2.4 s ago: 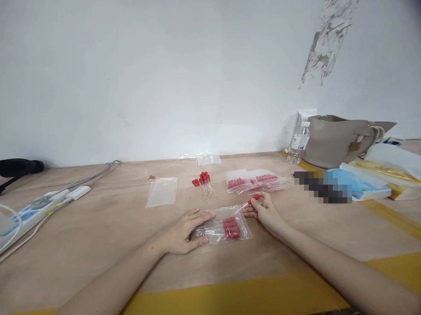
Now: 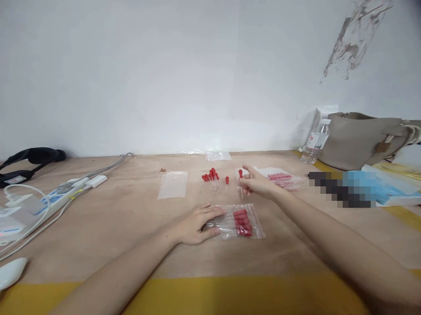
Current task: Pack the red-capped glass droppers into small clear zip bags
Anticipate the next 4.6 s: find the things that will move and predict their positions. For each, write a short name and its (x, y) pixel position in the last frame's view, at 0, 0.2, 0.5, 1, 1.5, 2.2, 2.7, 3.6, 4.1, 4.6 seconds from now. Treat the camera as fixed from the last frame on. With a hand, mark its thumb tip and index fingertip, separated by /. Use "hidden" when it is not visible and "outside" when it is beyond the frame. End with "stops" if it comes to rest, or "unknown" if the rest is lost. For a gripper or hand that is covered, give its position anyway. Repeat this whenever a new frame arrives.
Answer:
clear zip bag: (235, 221) (235, 221) (234, 222) (234, 221) (234, 220) (233, 221) (256, 186) (248, 181) stops
clear zip bag: (173, 185) (173, 185) (173, 185) (173, 185) (173, 185) (173, 185) (175, 182) (174, 181) (230, 222) (230, 221)
red-capped glass dropper: (232, 214) (232, 214) (232, 214) (232, 214) (232, 214) (232, 214) (256, 180) hidden hidden hidden
red-capped glass dropper: (241, 183) (259, 190) (262, 200) (266, 198) (264, 198) (274, 214) (287, 186) (272, 188) (261, 197) (265, 197)
left hand: (219, 232)/(228, 212) (220, 233)/(228, 214) (220, 236)/(228, 214) (220, 235)/(227, 214) (219, 234)/(228, 213) (219, 235)/(228, 213) (181, 187)/(178, 181) (174, 184)/(178, 183) (213, 239)/(228, 221) (211, 238)/(227, 221)
right hand: (239, 184)/(240, 166) (256, 192)/(258, 174) (259, 196)/(271, 190) (264, 192)/(276, 191) (262, 195)/(273, 193) (250, 210)/(257, 212) (270, 176)/(274, 178) (270, 167)/(266, 175) (264, 183)/(265, 184) (267, 181)/(267, 185)

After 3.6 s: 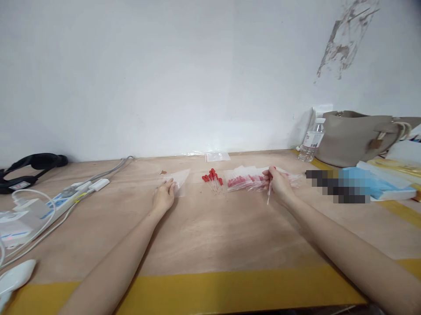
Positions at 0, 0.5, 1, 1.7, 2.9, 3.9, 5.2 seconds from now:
clear zip bag: (175, 182) (230, 219) (230, 219) (226, 213) (232, 213) (229, 209) (234, 211)
red-capped glass dropper: (270, 187) (260, 196) (264, 195) (240, 207) (239, 208) (234, 212) (236, 215)
left hand: (175, 185)/(179, 184) (214, 237)/(228, 219) (212, 236)/(227, 219) (216, 226)/(227, 213) (218, 230)/(231, 220) (218, 224)/(224, 211) (218, 224)/(226, 215)
right hand: (268, 167)/(264, 174) (262, 182)/(263, 183) (265, 180)/(266, 184) (248, 204)/(249, 202) (246, 205)/(245, 212) (245, 210)/(246, 210) (218, 176)/(220, 170)

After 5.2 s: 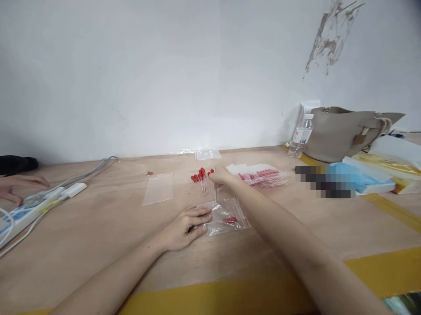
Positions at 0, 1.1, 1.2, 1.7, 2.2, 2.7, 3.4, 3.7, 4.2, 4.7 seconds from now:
red-capped glass dropper: (214, 182) (256, 194) (255, 195) (254, 195) (229, 211) (224, 215) stops
red-capped glass dropper: hidden hidden hidden (212, 180) (212, 180) (212, 180) (210, 176) (248, 177) (251, 193) (236, 207)
left hand: (207, 229)/(216, 218) (206, 229)/(215, 217) (206, 229)/(215, 217) (206, 229)/(215, 213) (209, 225)/(217, 208) (209, 226)/(217, 214) (209, 224)/(218, 216) (209, 225)/(218, 216) (209, 224)/(217, 214) (209, 224)/(217, 209)
right hand: (208, 176)/(210, 170) (259, 186)/(263, 181) (255, 189)/(259, 184) (256, 189)/(259, 185) (241, 210)/(242, 207) (246, 195)/(244, 198) (206, 177)/(205, 176) (245, 176)/(249, 161) (250, 189)/(261, 185) (242, 207)/(247, 204)

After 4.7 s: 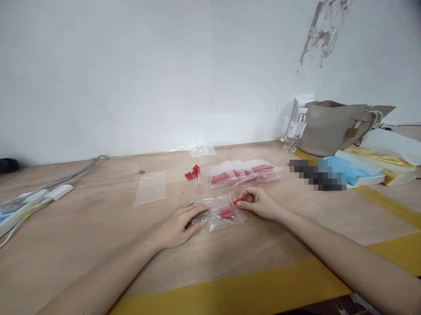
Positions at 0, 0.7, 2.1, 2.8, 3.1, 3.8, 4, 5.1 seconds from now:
red-capped glass dropper: (230, 205) (219, 208) hidden hidden hidden hidden hidden hidden
red-capped glass dropper: hidden hidden hidden (219, 172) (246, 185) (247, 186) (238, 194) (216, 207)
left hand: (203, 223)/(211, 207) (204, 223)/(213, 208) (204, 223)/(206, 218) (204, 223)/(212, 212) stops
right hand: (237, 204)/(241, 201) (230, 203)/(226, 205) (204, 176)/(205, 172) (216, 175)/(217, 160) (243, 182)/(251, 171) (249, 181)/(259, 179) (244, 184)/(252, 183) (231, 183)/(231, 185)

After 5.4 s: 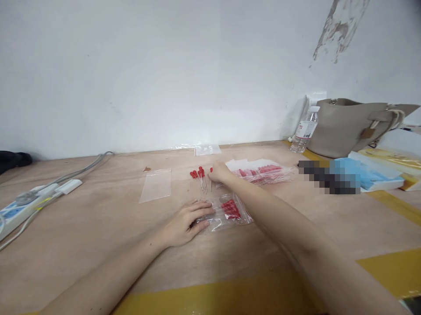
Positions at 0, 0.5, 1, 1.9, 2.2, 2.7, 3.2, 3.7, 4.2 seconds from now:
clear zip bag: (224, 211) (223, 212) (225, 213) (223, 214) (221, 214) (224, 213) (224, 212) (244, 173) (236, 174)
red-capped glass dropper: (211, 177) (235, 167) (255, 185) (232, 201) (227, 200) (222, 205) (220, 205) (246, 167) hidden
left hand: (209, 222)/(218, 212) (208, 223)/(217, 211) (208, 222)/(217, 212) (207, 222)/(214, 204) (207, 222)/(214, 204) (207, 222)/(214, 204) (206, 223)/(216, 209) (189, 197)/(187, 186) (162, 188)/(157, 182)
right hand: (211, 176)/(211, 171) (234, 164)/(238, 151) (253, 181)/(263, 177) (244, 200)/(239, 192) (238, 198)/(236, 197) (231, 198)/(234, 199) (231, 203)/(239, 204) (262, 164)/(268, 167) (243, 166)/(251, 166)

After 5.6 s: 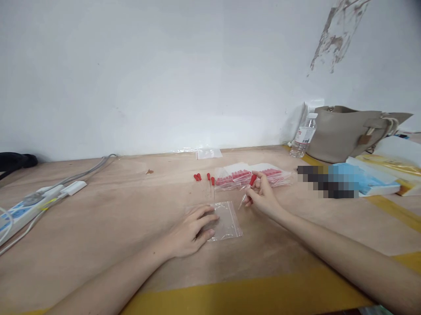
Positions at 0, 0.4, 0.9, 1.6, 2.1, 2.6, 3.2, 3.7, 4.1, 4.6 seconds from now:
clear zip bag: (216, 221) (216, 221) (216, 218) (225, 219) stops
red-capped glass dropper: (249, 189) (243, 198) (231, 213) (225, 219) stops
red-capped glass dropper: (214, 187) (214, 187) (214, 187) (214, 187) (214, 187) (212, 180) (255, 195) (237, 212) (233, 214) (227, 217)
right hand: (245, 189)/(251, 173) (242, 194)/(250, 188) (242, 215)/(241, 209) (237, 215)/(232, 217) (215, 183)/(215, 184) (210, 170)/(211, 170) (258, 181)/(262, 180) (245, 214)/(248, 211) (245, 217)/(248, 212) (240, 208)/(241, 212)

